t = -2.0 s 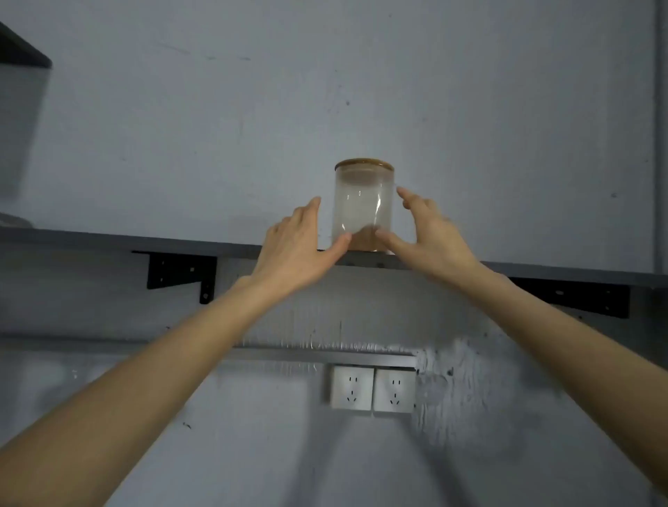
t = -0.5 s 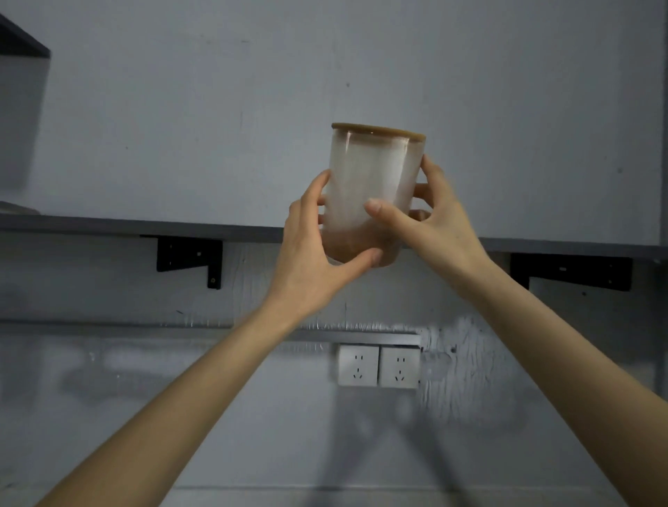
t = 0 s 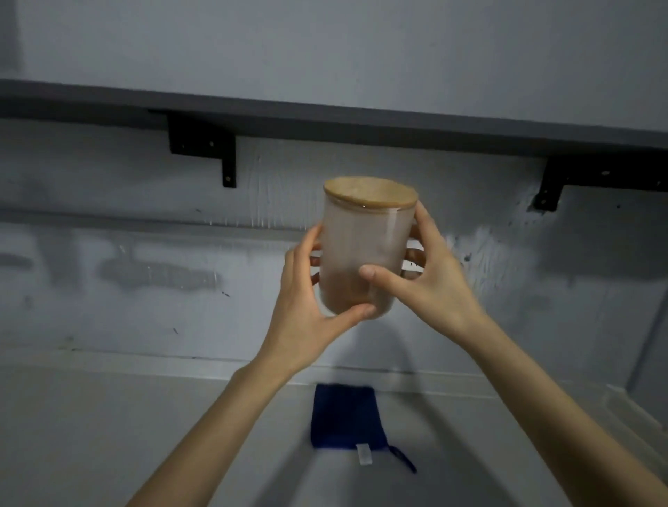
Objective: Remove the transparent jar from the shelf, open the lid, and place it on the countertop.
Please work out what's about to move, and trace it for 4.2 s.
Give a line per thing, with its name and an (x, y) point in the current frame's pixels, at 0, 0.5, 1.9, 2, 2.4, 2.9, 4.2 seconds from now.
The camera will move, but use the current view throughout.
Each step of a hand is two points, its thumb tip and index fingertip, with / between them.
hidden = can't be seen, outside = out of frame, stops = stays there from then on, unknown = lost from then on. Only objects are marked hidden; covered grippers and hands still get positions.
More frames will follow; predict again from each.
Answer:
transparent glass jar: (363, 254) (343, 407) outside outside outside outside outside
round wooden lid: (371, 192) (348, 361) outside outside (326, 505) outside outside
left hand: (378, 310)/(330, 224) (355, 456)/(312, 380) outside outside/(315, 500) outside/(316, 488) outside/(320, 480) outside/(328, 482)
right hand: (361, 271)/(399, 188) (331, 444)/(361, 361) outside/(358, 471) outside/(347, 460) outside/(320, 459) outside/(317, 489) outside

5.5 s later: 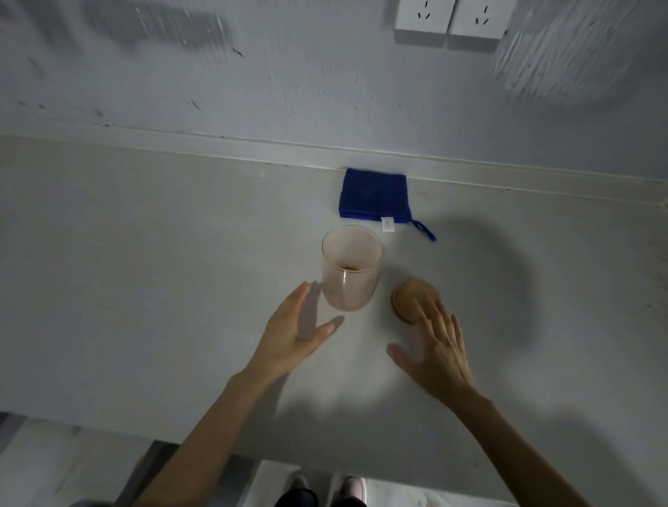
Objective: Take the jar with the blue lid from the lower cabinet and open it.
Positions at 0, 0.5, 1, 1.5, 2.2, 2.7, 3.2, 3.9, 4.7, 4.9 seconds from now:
frosted plastic powder jar: hidden (280, 435) (280, 435) (280, 435) (280, 435) (280, 435) (282, 427) (269, 502) outside outside
teal lid with red latch: hidden (270, 435) (270, 435) (270, 435) (270, 435) (270, 435) (278, 419) (263, 496) outside outside
left hand: (333, 326)/(309, 281) (273, 425)/(270, 371) outside outside outside/(250, 499) (283, 468)/(273, 433) (292, 432)/(282, 404) outside/(271, 466) outside outside
right hand: (385, 346)/(410, 296) (325, 432)/(357, 370) outside outside outside/(303, 483) (287, 462)/(304, 423) (278, 426)/(301, 384) outside/(291, 448) outside outside

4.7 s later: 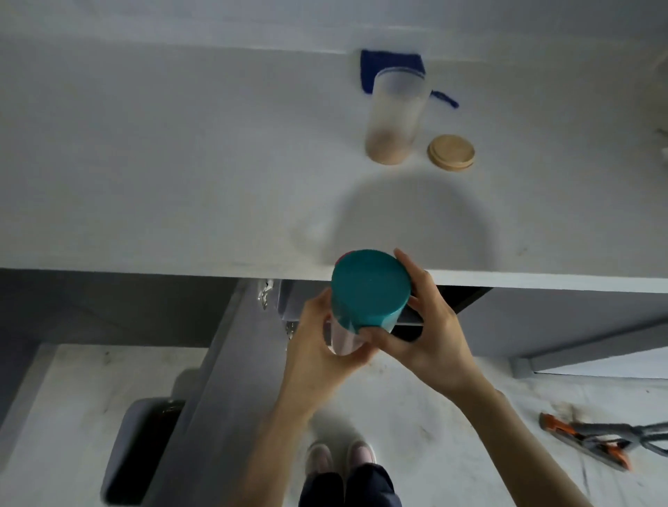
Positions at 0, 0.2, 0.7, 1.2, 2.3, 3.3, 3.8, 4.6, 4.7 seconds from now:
frosted plastic powder jar: (353, 332) (367, 301) (415, 176) (415, 127) (382, 154) (385, 129) (386, 131) (378, 125) (377, 123)
teal lid with red latch: (371, 287) (387, 246) (435, 129) (426, 91) (402, 82) (404, 80) (402, 75) stops
left hand: (384, 353)/(351, 294) (396, 320)/(365, 257) (435, 198)/(402, 150) (428, 160)/(396, 126) (396, 187)/(388, 148) (400, 171)/(401, 126) (403, 172)/(395, 115) (395, 166)/(399, 128) (394, 162)/(399, 121)
right hand: (360, 331)/(395, 254) (373, 294)/(416, 210) (416, 175)/(450, 110) (402, 142)/(432, 77) (383, 145)/(376, 88) (397, 149)/(373, 91) (392, 140)/(369, 89) (396, 143)/(365, 101) (394, 142)/(361, 98)

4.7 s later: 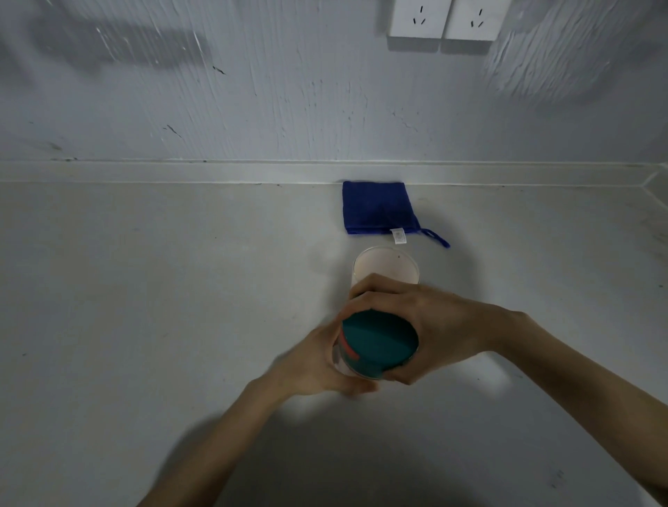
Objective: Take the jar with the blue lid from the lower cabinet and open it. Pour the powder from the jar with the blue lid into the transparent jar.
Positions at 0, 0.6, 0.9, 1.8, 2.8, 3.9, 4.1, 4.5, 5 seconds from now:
frosted plastic powder jar: (355, 364) (361, 363) (362, 365) (364, 364) (376, 350) (377, 351) (376, 351) (376, 351) (382, 353)
teal lid with red latch: (378, 341) (382, 338) (385, 339) (380, 324) (465, 252) (460, 362) stops
left hand: (382, 385)/(385, 323) (391, 384)/(382, 321) (391, 383)/(399, 319) (390, 389)/(382, 323) (393, 388)/(377, 320) (395, 383)/(376, 315) (394, 383)/(372, 316) (395, 385)/(374, 320) (405, 389)/(379, 329)
right hand: (379, 374)/(335, 315) (384, 374)/(336, 317) (387, 374)/(339, 320) (355, 363)/(372, 272) (459, 258)/(469, 194) (433, 389)/(485, 336) (430, 394)/(482, 340) (399, 389)/(445, 318) (352, 391)/(390, 327)

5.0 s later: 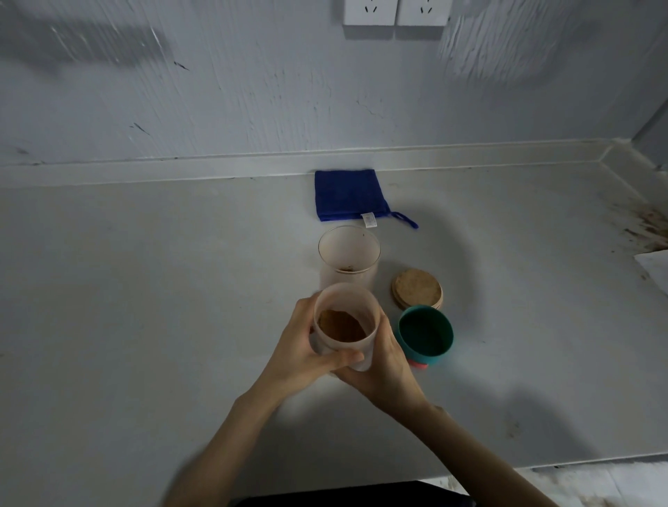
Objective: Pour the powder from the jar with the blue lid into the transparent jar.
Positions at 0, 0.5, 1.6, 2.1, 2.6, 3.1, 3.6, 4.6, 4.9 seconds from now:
frosted plastic powder jar: (347, 325) (404, 282) (406, 232) (404, 221) (400, 216) (400, 212) (402, 208) stops
left hand: (366, 354)/(341, 302) (339, 287)/(326, 246) (363, 280)/(334, 232) stops
right hand: (320, 362)/(355, 301) (380, 317)/(414, 257) (417, 265)/(409, 200) (423, 244)/(400, 187) (421, 235)/(386, 187) (422, 231)/(385, 183) (420, 222)/(382, 186) stops

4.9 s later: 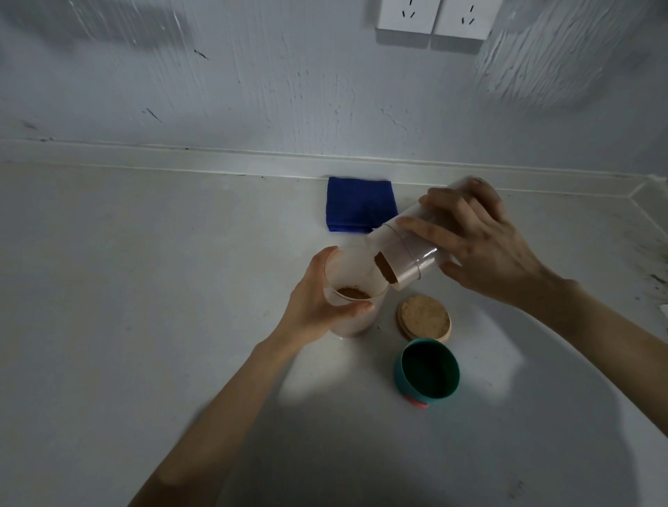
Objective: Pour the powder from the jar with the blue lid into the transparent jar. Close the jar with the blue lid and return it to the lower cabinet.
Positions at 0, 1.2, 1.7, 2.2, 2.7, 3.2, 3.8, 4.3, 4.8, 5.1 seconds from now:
frosted plastic powder jar: (424, 234) (423, 234) (415, 227) (414, 225) (414, 232) (425, 264) (342, 356) (340, 361) stops
left hand: (371, 300)/(341, 244) (370, 299)/(341, 243) (371, 300)/(341, 245) (370, 301)/(340, 245) (371, 300)/(343, 244) (346, 309)/(319, 255) (344, 391)/(332, 329) (344, 401)/(329, 336) stops
right hand: (441, 250)/(405, 212) (439, 251)/(407, 211) (431, 243)/(392, 209) (432, 240)/(390, 209) (435, 251)/(400, 206) (408, 318)/(445, 231) (312, 400)/(355, 325) (348, 400)/(359, 322) (396, 398)/(393, 328) (398, 382)/(399, 325)

